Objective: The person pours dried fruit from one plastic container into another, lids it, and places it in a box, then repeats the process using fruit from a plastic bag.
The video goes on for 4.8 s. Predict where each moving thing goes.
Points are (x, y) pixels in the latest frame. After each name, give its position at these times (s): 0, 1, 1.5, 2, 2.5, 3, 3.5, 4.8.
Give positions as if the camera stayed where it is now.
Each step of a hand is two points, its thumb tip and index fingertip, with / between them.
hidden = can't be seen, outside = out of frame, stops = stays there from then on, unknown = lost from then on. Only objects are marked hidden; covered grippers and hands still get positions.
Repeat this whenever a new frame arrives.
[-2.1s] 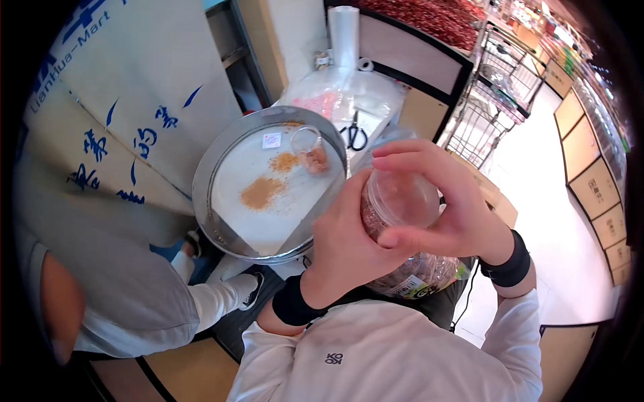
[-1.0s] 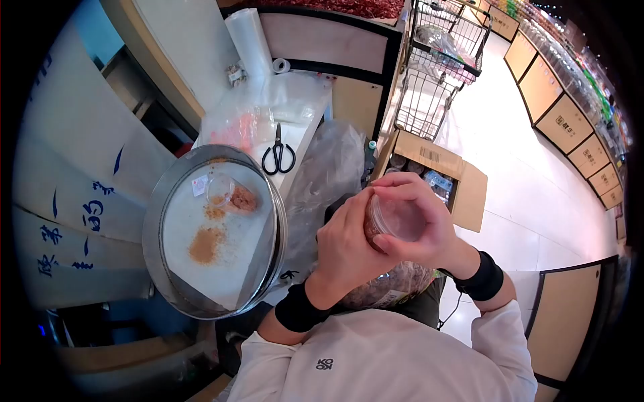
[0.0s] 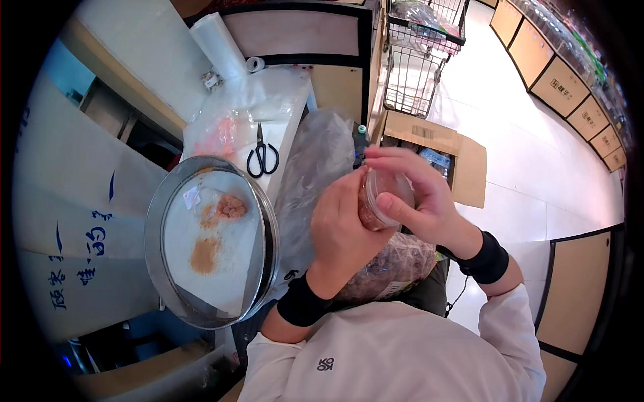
clear plastic jar full of dried fruit: (376, 204) (378, 211) (367, 203) (397, 208) (386, 190) (432, 170) (472, 169) (402, 208)
clear round plastic lid: (390, 195) (396, 204) (395, 186) (418, 206) (356, 148) (384, 146) (437, 173) hidden
left hand: (390, 211)/(364, 166) (391, 224)/(372, 175) (396, 203)/(384, 163) (414, 222)/(405, 176) (393, 177)/(389, 152) (368, 166)/(368, 142) (329, 156)/(346, 152) (405, 221)/(392, 170)
right hand: (379, 200)/(372, 159) (387, 197)/(375, 170) (394, 165)/(387, 153) (397, 214)/(400, 180) (476, 168)/(455, 137) (445, 208)/(463, 157) (479, 172)/(498, 136) (439, 183)/(430, 178)

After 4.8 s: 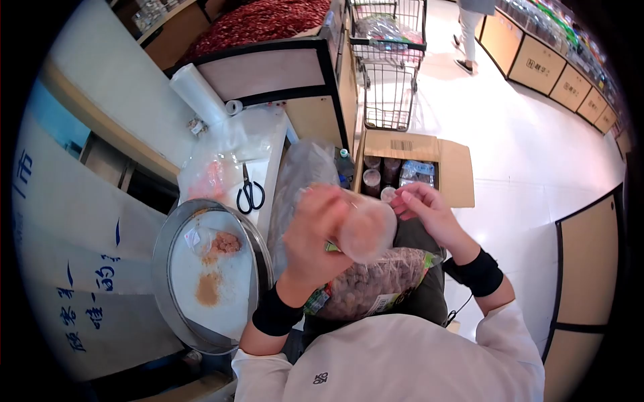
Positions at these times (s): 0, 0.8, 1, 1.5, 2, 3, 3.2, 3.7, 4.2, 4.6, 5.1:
clear plastic jar full of dried fruit: (360, 223) (414, 164) (412, 163) (371, 187) (367, 197) hidden hidden hidden hidden hidden hidden
clear round plastic lid: hidden (423, 158) (419, 158) (374, 183) (367, 196) hidden hidden hidden hidden hidden hidden
clear plastic jar full of dried fruit: (371, 182) (371, 182) (371, 182) (371, 182) (371, 178) (382, 139) (346, 170) (222, 302) (202, 316) (212, 313) (208, 319)
clear round plastic lid: (371, 177) (371, 177) (371, 177) (371, 177) (370, 176) (398, 129) (369, 156) (204, 310) (180, 320) (195, 313) (194, 288)
left hand: (365, 234)/(334, 190) (313, 231)/(305, 210) (287, 241)/(280, 226) (280, 248)/(280, 241) (306, 262)/(314, 271) (287, 230)/(296, 222) (331, 259)/(288, 212) (249, 295)/(204, 275) (220, 322)/(176, 303) (227, 317)/(187, 298) (220, 318)/(194, 308)
right hand: (404, 193)/(396, 190) (410, 167)/(429, 142) (407, 163)/(424, 145) (372, 190)/(376, 168) (375, 184)/(372, 176) (387, 141)/(393, 112) (361, 181)/(353, 129) (203, 324)/(178, 289) (197, 340)/(163, 303) (209, 329)/(176, 310) (203, 302)/(177, 279)

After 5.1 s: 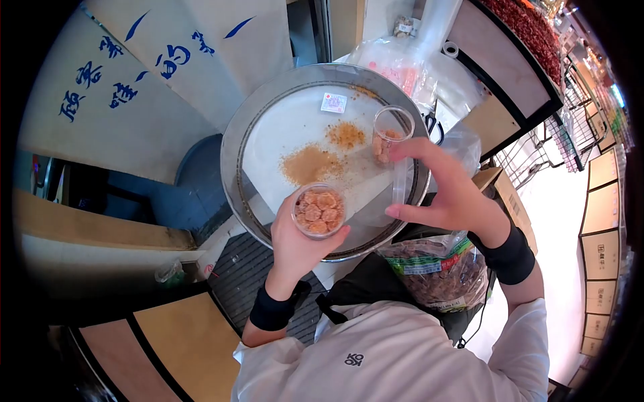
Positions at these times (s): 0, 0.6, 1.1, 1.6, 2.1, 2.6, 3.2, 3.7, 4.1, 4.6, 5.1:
clear plastic jar full of dried fruit: (319, 211) (322, 206) (314, 209) (315, 214) (320, 213) (283, 206) (299, 202) (309, 201) (307, 207) (304, 203) (302, 200)
clear round plastic lid: (401, 184) (394, 193) (395, 199) (389, 205) (382, 203) (382, 203) hidden hidden hidden hidden hidden
partly filled open plastic jar: (390, 134) (390, 134) (390, 134) (390, 134) (391, 136) (403, 136) (396, 142) stops
left hand: (346, 226)/(316, 188) (345, 225)/(306, 187) (342, 222)/(300, 186) (343, 225)/(301, 190) (347, 228)/(309, 189) (311, 218)/(270, 182) (326, 214)/(291, 180) (334, 216)/(301, 180) (331, 216)/(297, 182) (329, 213)/(298, 184) (326, 210)/(293, 181)
right hand: (396, 208)/(392, 156) (392, 211)/(391, 170) (393, 216)/(392, 177) (389, 220)/(387, 188) (394, 151)/(416, 106) (396, 152)/(413, 123) (393, 165)/(408, 135) (396, 164)/(408, 134) (396, 167)/(405, 136) (395, 171)/(410, 137) (393, 166)/(408, 135)

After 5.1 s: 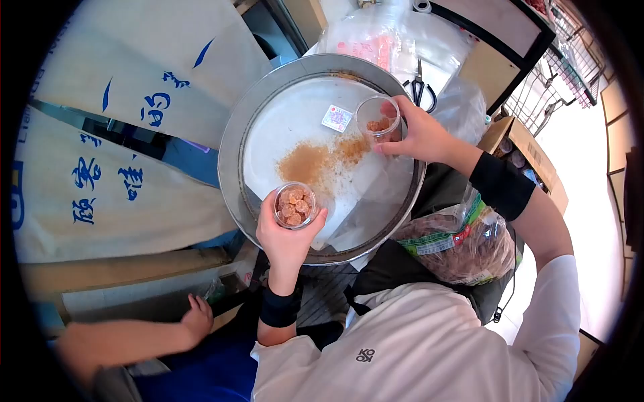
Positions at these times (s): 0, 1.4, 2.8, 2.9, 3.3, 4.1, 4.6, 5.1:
partly filled open plastic jar: (378, 121) (377, 119) (377, 119) (377, 118) (378, 120) (389, 116) (397, 119) (394, 120)
left hand: (320, 209)/(281, 189) (327, 214)/(285, 195) (325, 209)/(282, 192) (328, 209)/(286, 190) (333, 209)/(290, 191) (327, 209)/(284, 189) (322, 208)/(284, 190) (325, 202)/(287, 182)
right hand: (378, 148)/(389, 110) (371, 146)/(389, 105) (372, 148)/(389, 106) (372, 144)/(389, 104) (374, 148)/(390, 110) (383, 137)/(396, 97) (391, 141)/(406, 103) (387, 141)/(402, 107)

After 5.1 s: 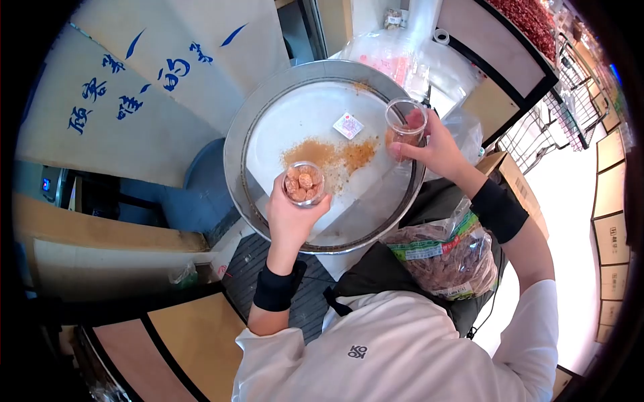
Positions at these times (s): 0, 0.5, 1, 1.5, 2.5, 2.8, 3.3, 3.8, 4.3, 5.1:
clear plastic jar full of dried fruit: (304, 184) (300, 182) (290, 180) (293, 182) (307, 183) stops
partly filled open plastic jar: (404, 128) (407, 129) (407, 132) (408, 131) (367, 140) (338, 151) (326, 152) (323, 153) (328, 159) (399, 135)
left hand: (329, 191)/(295, 166) (324, 191)/(293, 170) (320, 184)/(283, 165) (322, 187)/(289, 163) (327, 197)/(284, 167) (328, 198)/(276, 163) (328, 202)/(277, 157) (322, 195)/(284, 157) (329, 200)/(282, 157) (309, 194)/(276, 165)
right hand: (395, 145)/(412, 119) (398, 148)/(413, 117) (399, 152)/(413, 117) (402, 151)/(415, 114) (373, 170)/(361, 110) (355, 169)/(318, 128) (346, 171)/(299, 140) (335, 168)/(296, 146) (350, 175)/(314, 139) (392, 153)/(407, 116)

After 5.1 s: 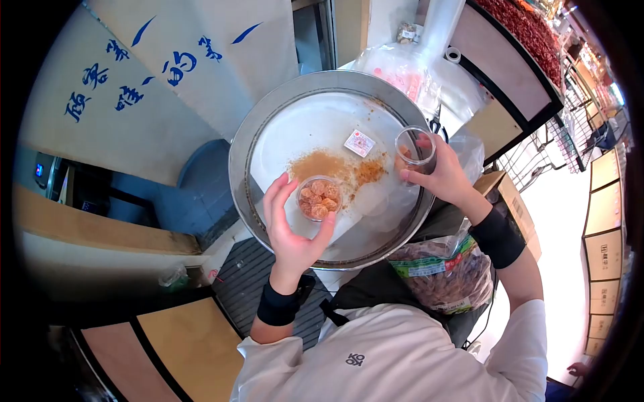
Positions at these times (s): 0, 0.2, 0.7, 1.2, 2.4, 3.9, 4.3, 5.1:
clear plastic jar full of dried fruit: (319, 199) (318, 199) (317, 198) (317, 198) (323, 206) (445, 317) (449, 307) (491, 294)
clear round plastic lid: hidden hidden hidden (391, 217) (372, 192) (482, 329) (486, 319) (525, 308)
left hand: (324, 210)/(294, 178) (298, 201)/(270, 177) (335, 223)/(281, 172) (337, 220)/(281, 178) (348, 220)/(323, 187) (458, 312)/(462, 266) (458, 314)/(468, 263) (494, 314)/(508, 264)
right hand: (405, 172)/(422, 135) (405, 173)/(421, 136) (409, 175)/(424, 135) (395, 223)/(399, 185) (375, 225)/(394, 195) (459, 343)/(466, 326) (460, 340)/(466, 324) (511, 316)/(511, 303)

